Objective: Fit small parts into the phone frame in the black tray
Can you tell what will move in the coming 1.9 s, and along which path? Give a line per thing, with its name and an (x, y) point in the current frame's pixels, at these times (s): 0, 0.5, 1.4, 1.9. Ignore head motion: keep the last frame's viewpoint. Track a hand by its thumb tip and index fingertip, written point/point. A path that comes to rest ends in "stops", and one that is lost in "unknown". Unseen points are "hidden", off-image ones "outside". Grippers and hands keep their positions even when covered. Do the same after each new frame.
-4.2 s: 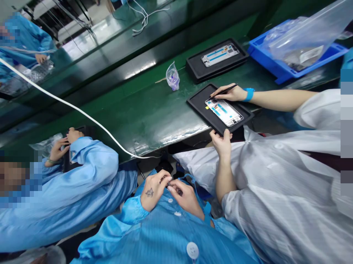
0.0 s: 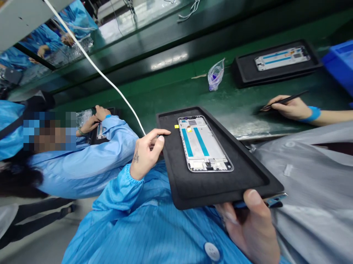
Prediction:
black tray with phone frame: (207, 148) (185, 141) (181, 116) (181, 116)
black-handled tweezers: (273, 200) (220, 184) (199, 205) (165, 195)
left hand: (163, 136)/(170, 134) (153, 136)/(157, 130) (161, 125)/(158, 117) (166, 189)/(165, 188)
right hand: (242, 183)/(225, 190) (202, 173)/(199, 180) (190, 200)/(183, 196) (159, 191)/(160, 197)

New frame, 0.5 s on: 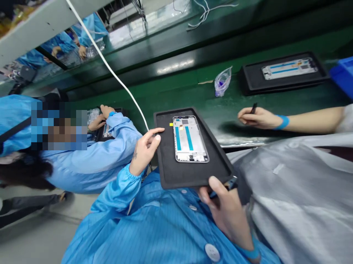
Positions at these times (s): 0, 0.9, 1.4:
black tray with phone frame: (190, 144) (186, 119) (186, 119)
black-handled tweezers: (225, 186) (202, 208) (167, 197)
left hand: (160, 136)/(164, 131) (167, 127)/(163, 119) (168, 190)/(167, 190)
right hand: (208, 175)/(204, 182) (193, 202)/(185, 198) (161, 192)/(161, 199)

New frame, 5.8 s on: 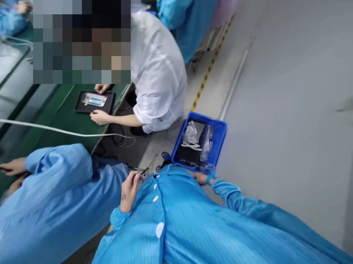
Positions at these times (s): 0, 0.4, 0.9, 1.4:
black-handled tweezers: (139, 170) (183, 155) hidden hidden
left hand: (139, 174)/(142, 178) (156, 163)/(156, 165) (163, 167)/(163, 170) (161, 207)/(163, 208)

